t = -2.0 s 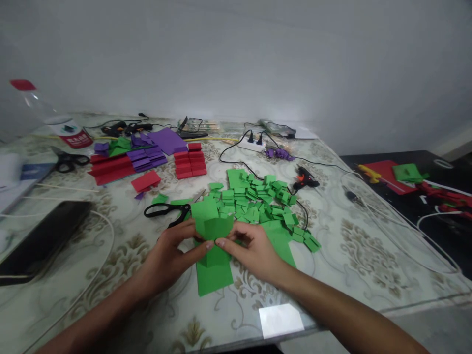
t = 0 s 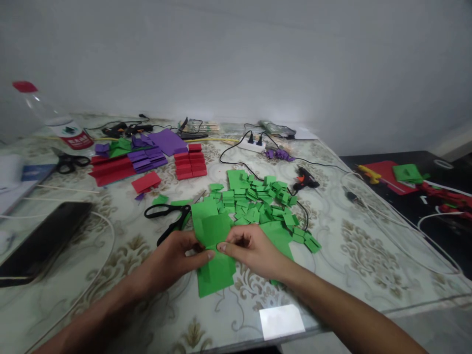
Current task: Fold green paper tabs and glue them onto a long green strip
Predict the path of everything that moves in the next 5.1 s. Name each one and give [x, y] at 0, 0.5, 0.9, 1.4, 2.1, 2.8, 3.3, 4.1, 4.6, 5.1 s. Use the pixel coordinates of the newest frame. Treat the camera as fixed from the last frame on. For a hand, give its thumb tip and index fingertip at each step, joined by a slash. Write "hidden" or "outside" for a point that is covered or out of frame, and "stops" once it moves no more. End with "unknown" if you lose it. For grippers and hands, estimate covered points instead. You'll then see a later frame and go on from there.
folded green paper piece: [215, 244] [213, 241] [212, 244] [214, 233] [215, 237] [215, 228] [212, 235] [212, 242] [210, 245] [209, 248]
left hand: [215, 253]/[215, 260] [211, 244]/[208, 247] [196, 231]/[203, 233] [194, 222]/[195, 219] [214, 239]/[214, 233] [198, 234]/[198, 234] [195, 238]/[198, 239] [198, 232]/[202, 228] [202, 232]/[201, 225] [200, 229]/[202, 224]
right hand: [211, 251]/[229, 256] [217, 241]/[225, 246] [228, 231]/[216, 231] [219, 238]/[230, 221] [217, 239]/[226, 233] [225, 240]/[228, 219] [223, 241]/[222, 219] [212, 291]/[207, 226] [220, 251]/[217, 227] [220, 243]/[223, 231]

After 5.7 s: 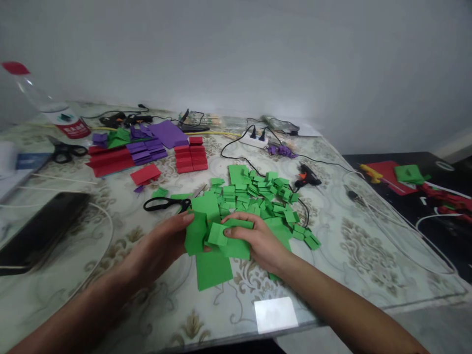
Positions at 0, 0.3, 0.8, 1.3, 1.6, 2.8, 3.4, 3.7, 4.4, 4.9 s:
folded green paper piece: [215, 235] [221, 238] [226, 232] [222, 239] [220, 240] [209, 235] [211, 241] [208, 254] [217, 234] [219, 239]
left hand: [197, 215]/[211, 217] [201, 223]/[206, 226] [208, 232]/[203, 226] [202, 230]/[200, 227] [202, 229]/[199, 227] [215, 235]/[214, 221] [211, 242]/[209, 237] [208, 248]/[202, 249] [210, 228]/[203, 222] [210, 232]/[206, 232]
right hand: [224, 232]/[224, 223] [226, 233]/[228, 220] [246, 199]/[227, 219] [245, 199]/[222, 216] [226, 228]/[220, 221] [217, 236]/[224, 232] [218, 250]/[218, 245] [219, 242]/[213, 231] [220, 235]/[226, 216] [219, 235]/[221, 227]

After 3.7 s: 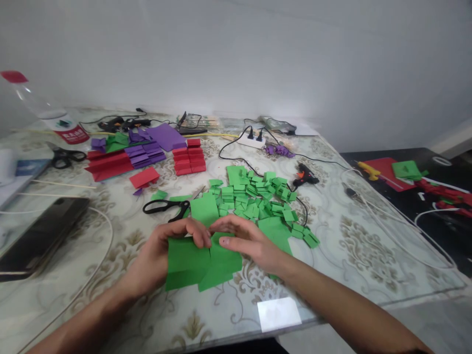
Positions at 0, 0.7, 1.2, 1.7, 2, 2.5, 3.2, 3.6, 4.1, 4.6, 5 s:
folded green paper piece: [206, 255] [216, 235] [218, 240] [217, 240] [218, 241] [215, 249] [213, 248] [213, 250] [212, 249] [214, 256] [212, 229]
left hand: [206, 248]/[201, 249] [209, 229]/[202, 223] [209, 233]/[205, 233] [200, 228]/[204, 230] [196, 226]/[201, 234] [201, 241]/[202, 251] [209, 230]/[206, 234] [209, 234]/[205, 237] [203, 223]/[201, 233] [205, 223]/[201, 234] [212, 233]/[207, 225]
right hand: [218, 242]/[212, 231] [219, 236]/[225, 217] [218, 235]/[220, 227] [222, 231]/[220, 229] [227, 220]/[220, 226] [213, 243]/[213, 243] [213, 244]/[214, 243] [212, 246]/[216, 248] [211, 246]/[219, 246] [209, 251]/[216, 252] [216, 232]/[224, 231]

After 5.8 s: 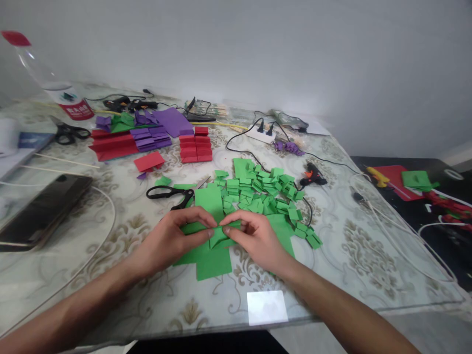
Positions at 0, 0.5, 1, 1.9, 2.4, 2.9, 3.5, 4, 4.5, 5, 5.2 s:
folded green paper piece: [212, 239] [213, 241] [213, 239] [213, 241] [209, 227] [217, 229] [221, 229] [216, 241] [219, 235] [218, 244] [217, 243]
left hand: [214, 230]/[215, 230] [214, 232]/[219, 235] [215, 229]/[215, 235] [212, 233]/[210, 240] [207, 215]/[205, 222] [216, 220]/[212, 228] [216, 232]/[212, 229] [216, 241]/[212, 240] [207, 223]/[211, 225] [208, 221]/[213, 229] [211, 227]/[215, 227]
right hand: [223, 228]/[220, 227] [221, 230]/[220, 225] [221, 227]/[219, 228] [219, 226]/[222, 234] [242, 200]/[228, 207] [217, 233]/[229, 223] [230, 224]/[230, 204] [219, 242]/[219, 237] [223, 230]/[224, 226] [219, 235]/[218, 239] [216, 238]/[218, 242]

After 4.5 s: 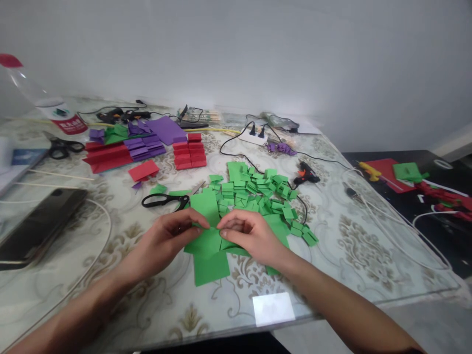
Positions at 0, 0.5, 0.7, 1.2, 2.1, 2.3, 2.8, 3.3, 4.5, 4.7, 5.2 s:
folded green paper piece: [214, 239] [213, 248] [213, 247] [212, 244] [213, 244] [213, 245] [217, 230] [223, 230] [216, 230] [213, 234] [211, 237]
left hand: [202, 228]/[207, 229] [203, 226]/[209, 233] [206, 231]/[211, 231] [208, 226]/[208, 225] [209, 229]/[207, 235] [210, 230]/[208, 235] [195, 207]/[200, 209] [224, 248]/[217, 233] [211, 232]/[212, 224] [211, 232]/[210, 231] [208, 233]/[210, 231]
right hand: [217, 233]/[218, 230] [213, 239]/[213, 243] [210, 242]/[214, 245] [211, 239]/[217, 245] [217, 236]/[220, 248] [217, 236]/[220, 248] [224, 220]/[223, 230] [228, 218]/[228, 217] [215, 244]/[216, 228] [215, 238]/[215, 224] [219, 230]/[216, 229]

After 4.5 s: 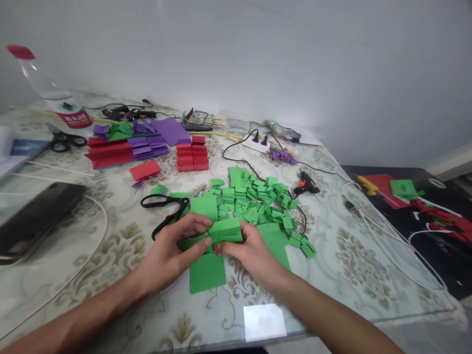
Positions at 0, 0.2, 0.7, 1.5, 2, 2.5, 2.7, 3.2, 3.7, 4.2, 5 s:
folded green paper piece: [216, 236] [213, 239] [210, 243] [206, 244] [212, 241] [209, 241] [211, 238] [213, 240] [214, 246] [214, 247] [215, 242]
left hand: [211, 238]/[212, 229] [210, 238]/[209, 236] [207, 238]/[210, 237] [198, 243]/[207, 234] [209, 240]/[211, 242] [209, 237]/[205, 242] [209, 232]/[205, 241] [210, 235]/[204, 245] [211, 236]/[204, 236] [205, 236]/[209, 239] [199, 239]/[214, 237]
right hand: [214, 251]/[215, 234] [214, 244]/[215, 230] [219, 236]/[216, 234] [214, 241]/[215, 233] [216, 236]/[218, 237] [223, 228]/[224, 226] [213, 248]/[215, 233] [214, 236]/[226, 239] [215, 240]/[224, 236] [222, 237]/[218, 234] [215, 232]/[218, 233]

